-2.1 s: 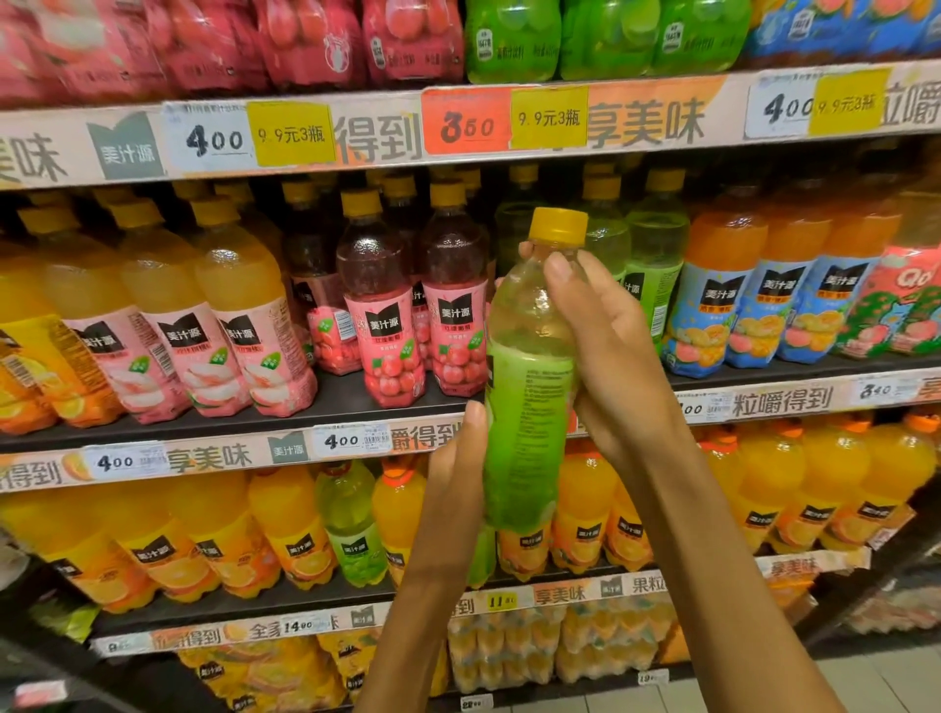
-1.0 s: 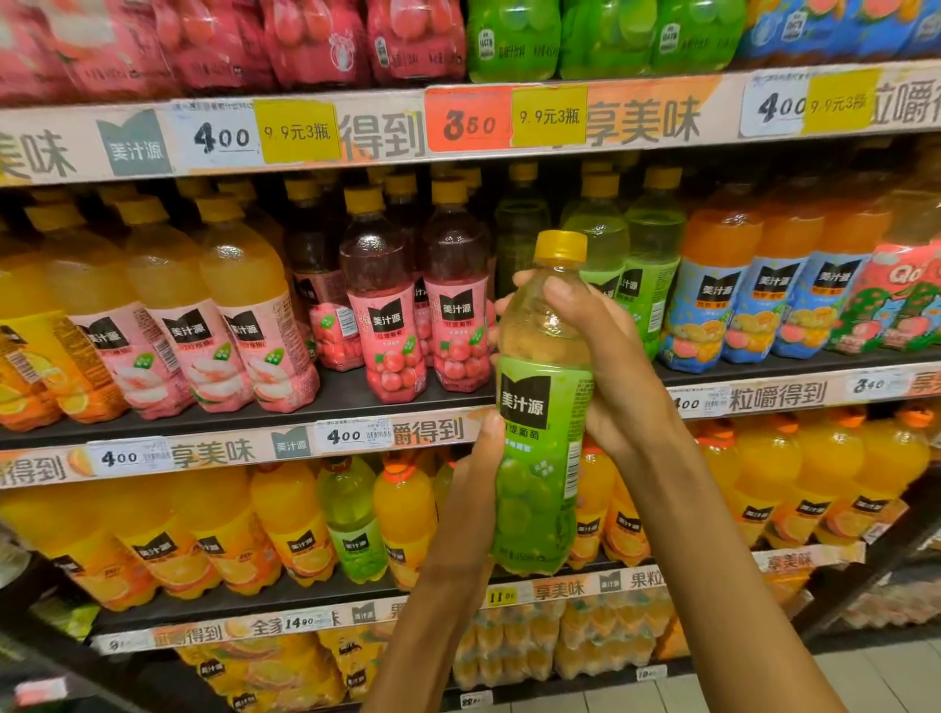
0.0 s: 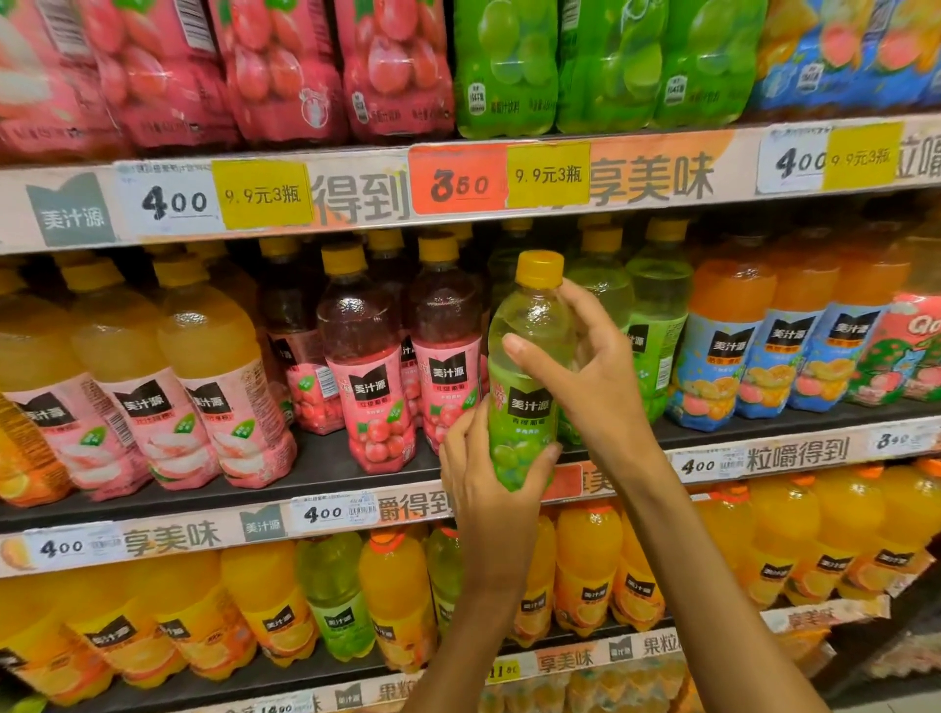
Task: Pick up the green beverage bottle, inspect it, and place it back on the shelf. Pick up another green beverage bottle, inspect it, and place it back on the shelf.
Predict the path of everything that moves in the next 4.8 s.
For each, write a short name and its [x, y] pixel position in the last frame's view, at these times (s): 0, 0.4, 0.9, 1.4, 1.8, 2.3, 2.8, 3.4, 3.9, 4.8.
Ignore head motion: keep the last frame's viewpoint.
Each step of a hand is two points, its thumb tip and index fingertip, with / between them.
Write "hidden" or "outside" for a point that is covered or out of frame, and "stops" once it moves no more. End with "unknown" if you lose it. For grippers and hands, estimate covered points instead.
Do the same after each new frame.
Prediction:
green juice bottle with yellow cap: [529, 375] [522, 357] [524, 347] stops
green juice bottle with yellow cap: [610, 301] [610, 301] [610, 301] [610, 301] [632, 364] [623, 452] [557, 599] [800, 515] outside outside
left hand: [555, 442]/[493, 393] [533, 452]/[489, 393] [542, 441]/[492, 398] [534, 450]/[502, 400] [600, 462]/[557, 396] [624, 555]/[593, 476] [582, 586]/[581, 542] [630, 492]/[678, 491] [718, 486]/[807, 510] [729, 480]/[754, 476]
right hand: [504, 341]/[529, 283] [487, 331]/[537, 274] [519, 330]/[554, 285] [581, 285]/[625, 284] [575, 328]/[608, 284] [668, 298]/[609, 304] [562, 377]/[533, 382] [695, 324]/[652, 339] [772, 330]/[711, 347] [752, 312]/[708, 334]

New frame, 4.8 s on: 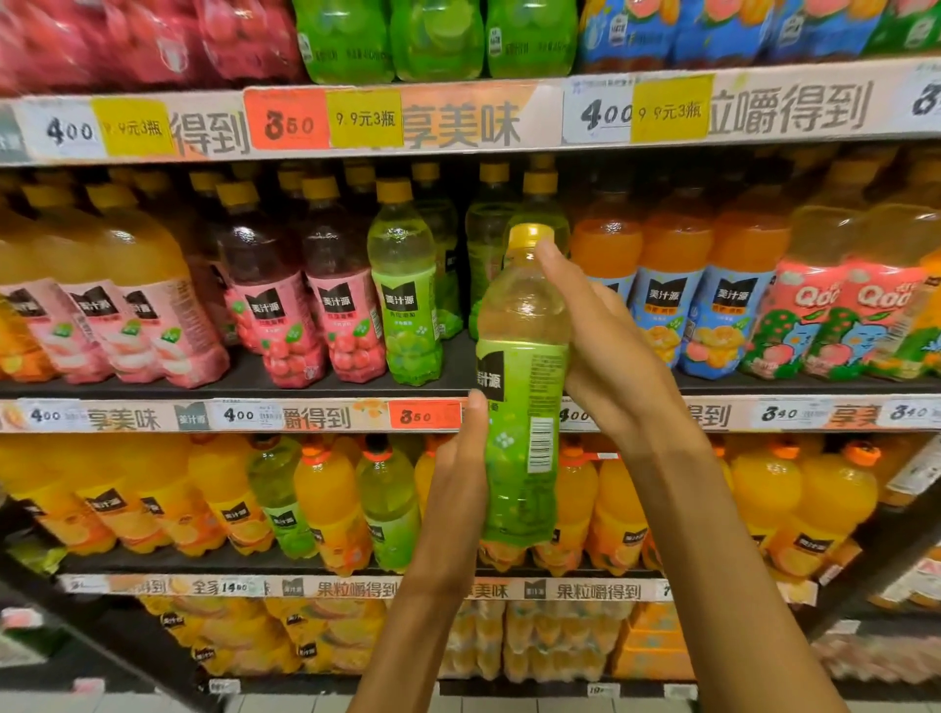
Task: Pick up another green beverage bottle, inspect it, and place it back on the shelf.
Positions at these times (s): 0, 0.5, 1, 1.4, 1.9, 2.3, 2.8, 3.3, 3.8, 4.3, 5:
green juice bottle with yellow cap: [522, 390] [503, 383] [480, 388] [465, 369] [462, 388] [478, 379] [502, 348] [499, 356] [493, 357] [492, 379] [485, 311]
left hand: [482, 393]/[548, 406] [464, 346]/[532, 338] [450, 373]/[521, 375] [483, 437]/[502, 401] [485, 442]/[458, 372] [495, 483]/[461, 367] [453, 387]/[496, 381] [459, 376]/[513, 390] [441, 361]/[499, 379] [451, 380]/[541, 423] [506, 388]/[456, 342]
right hand: [528, 251]/[498, 270] [510, 283]/[468, 308] [481, 271]/[431, 312] [462, 239]/[427, 269] [433, 395]/[407, 287] [456, 352]/[433, 277] [527, 238]/[502, 228] [502, 239]/[486, 247] [490, 237]/[478, 244] [496, 235]/[457, 254] [471, 245]/[470, 236]

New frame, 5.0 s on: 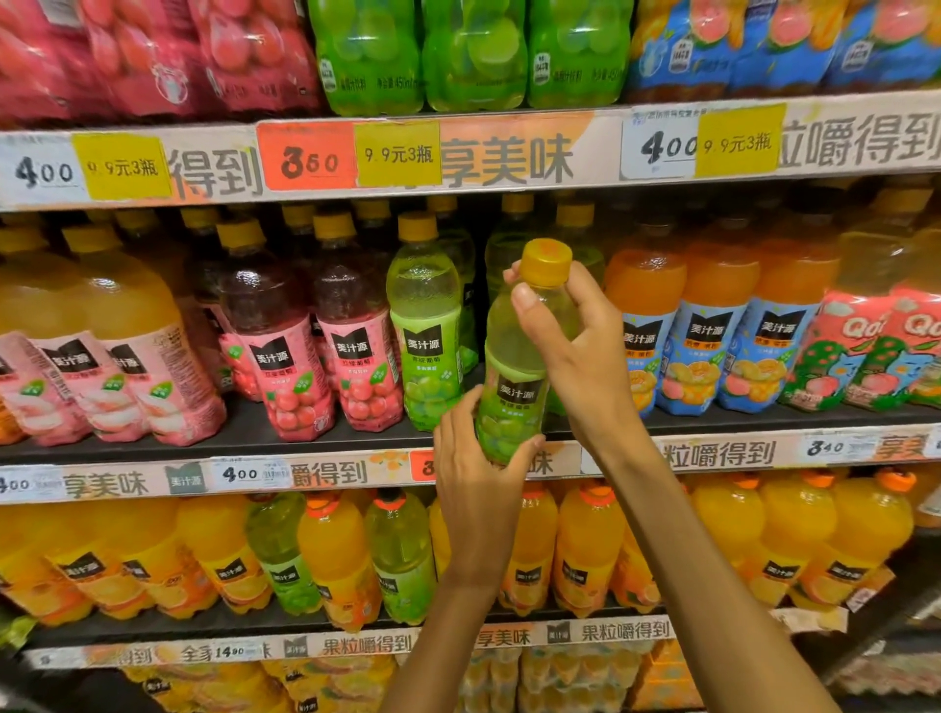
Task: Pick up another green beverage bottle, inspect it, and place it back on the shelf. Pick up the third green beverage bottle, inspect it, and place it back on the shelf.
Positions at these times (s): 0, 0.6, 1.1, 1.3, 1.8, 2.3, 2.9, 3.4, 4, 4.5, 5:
green juice bottle with yellow cap: [522, 357] [509, 344] [497, 329] stops
green juice bottle with yellow cap: [584, 253] [584, 253] [584, 253] [584, 253] [584, 253] [584, 253] [569, 318] [595, 346] [590, 425] [554, 444] [556, 465]
left hand: [543, 436]/[484, 387] [540, 419]/[474, 387] [522, 416]/[464, 375] [513, 417]/[470, 378] [512, 424]/[492, 379] [530, 434]/[529, 389] [530, 430]/[529, 385] [586, 436]/[527, 366] [601, 536]/[597, 459] [505, 461]/[585, 478] [503, 463]/[598, 509]
right hand: [514, 290]/[508, 278] [509, 322]/[535, 257] [491, 295]/[528, 255] [489, 296]/[526, 261] [556, 258]/[582, 260] [562, 271]/[601, 231] [544, 273]/[596, 237] [598, 263]/[612, 216] [600, 280]/[557, 283] [586, 280]/[521, 300] [569, 288]/[505, 304]

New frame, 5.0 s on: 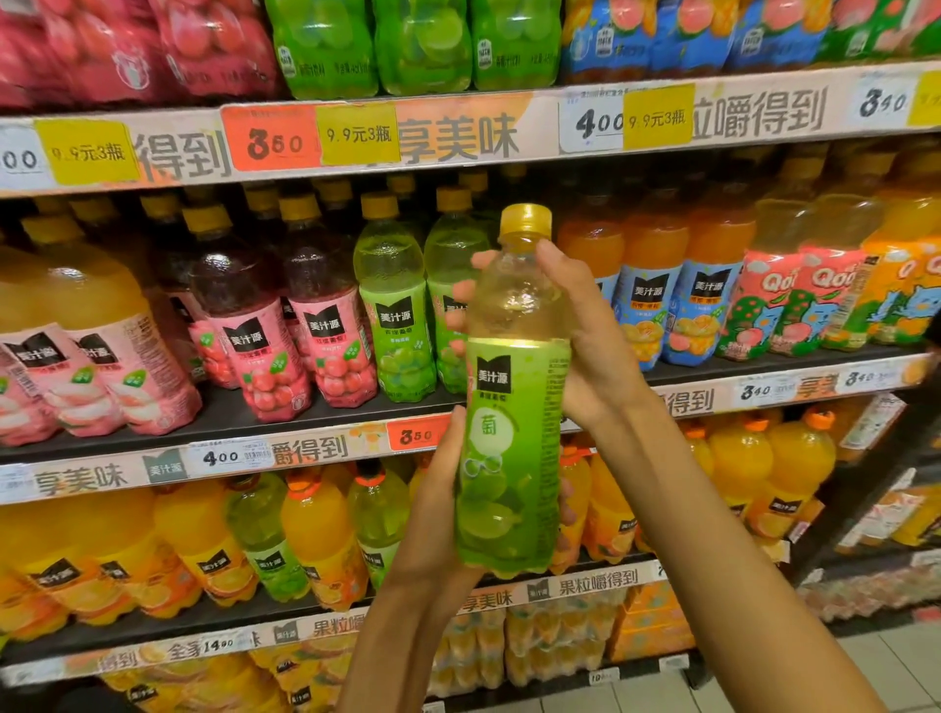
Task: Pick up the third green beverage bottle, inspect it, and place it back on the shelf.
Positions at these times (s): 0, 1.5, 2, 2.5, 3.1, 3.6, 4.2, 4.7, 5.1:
green juice bottle with yellow cap: [516, 394] [546, 405] [536, 384] [535, 352] [551, 383] [560, 378] [563, 377] [572, 388] [580, 398]
right hand: [520, 247]/[465, 266] [552, 308]/[526, 325] [535, 251]/[504, 282] [557, 255]/[516, 235] [565, 410]/[524, 295] [551, 304]/[522, 269] [555, 257]/[533, 266] [576, 220]/[536, 268] [598, 224]/[553, 265]

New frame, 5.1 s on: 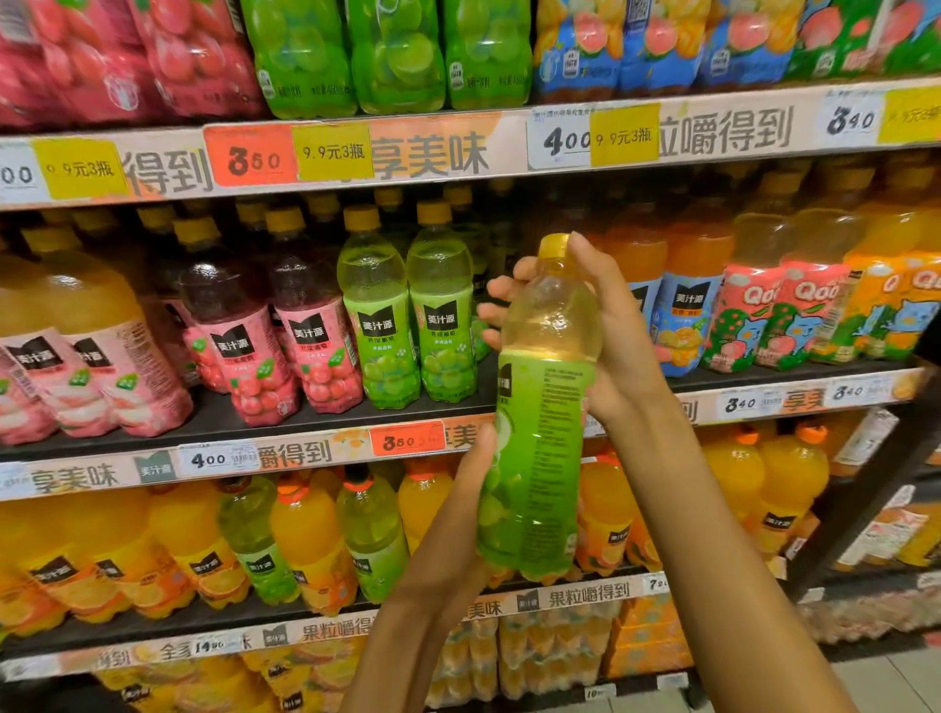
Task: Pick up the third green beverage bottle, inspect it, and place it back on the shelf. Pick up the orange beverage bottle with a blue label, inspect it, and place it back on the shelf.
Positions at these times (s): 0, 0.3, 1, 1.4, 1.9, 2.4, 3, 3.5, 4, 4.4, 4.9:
green juice bottle with yellow cap: [541, 407] [533, 396] [549, 429] [526, 409] [519, 380] [510, 388] [529, 339] [517, 327] [508, 310] [504, 304] [504, 298]
left hand: [500, 427]/[565, 451] [538, 429]/[556, 414] [541, 433]/[596, 435] [513, 422]/[572, 439] [559, 461]/[531, 402] [577, 468]/[534, 404] [541, 418]/[497, 357] [527, 403]/[486, 360] [523, 392]/[475, 365] [522, 379]/[477, 351] [540, 376]/[522, 335]
right hand: [560, 238]/[516, 277] [532, 237]/[511, 282] [513, 317]/[486, 346] [516, 278]/[494, 307] [497, 285]/[490, 278] [515, 311]/[502, 274] [511, 309]/[517, 254] [489, 291]/[521, 241] [508, 269]/[524, 235] [497, 253]/[530, 240] [567, 219]/[596, 228]

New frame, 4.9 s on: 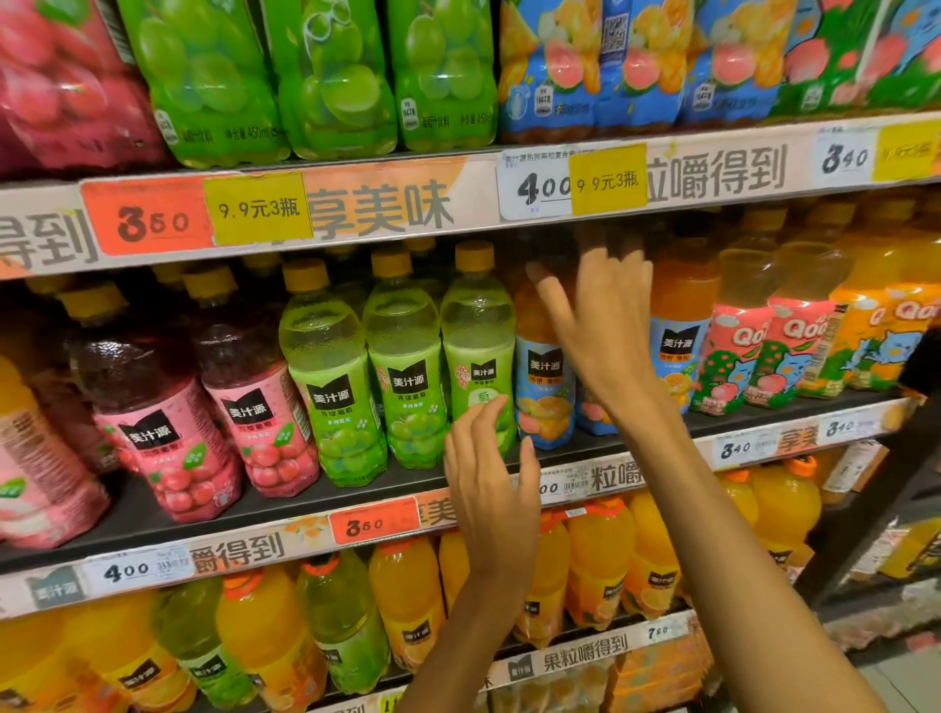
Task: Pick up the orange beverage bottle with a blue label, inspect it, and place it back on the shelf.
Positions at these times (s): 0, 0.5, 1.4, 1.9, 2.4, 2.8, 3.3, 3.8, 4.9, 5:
orange drink bottle with blue label: [544, 353] [568, 364] [556, 444] [560, 483] [539, 480] [529, 512] [570, 546] [720, 484] [701, 515] [700, 518]
left hand: [523, 439]/[501, 395] [563, 452]/[510, 392] [543, 501]/[557, 475] [522, 508]/[620, 541] [501, 497]/[597, 534] [487, 541]/[558, 543] [532, 546]/[634, 602] [756, 500]/[767, 512] unknown
right hand: [544, 265]/[575, 273] [552, 306]/[552, 287] [551, 316]/[529, 329] [578, 312]/[525, 343] [555, 307]/[501, 338] [528, 337]/[497, 380] [577, 360]/[533, 395] [712, 334]/[661, 358] unknown

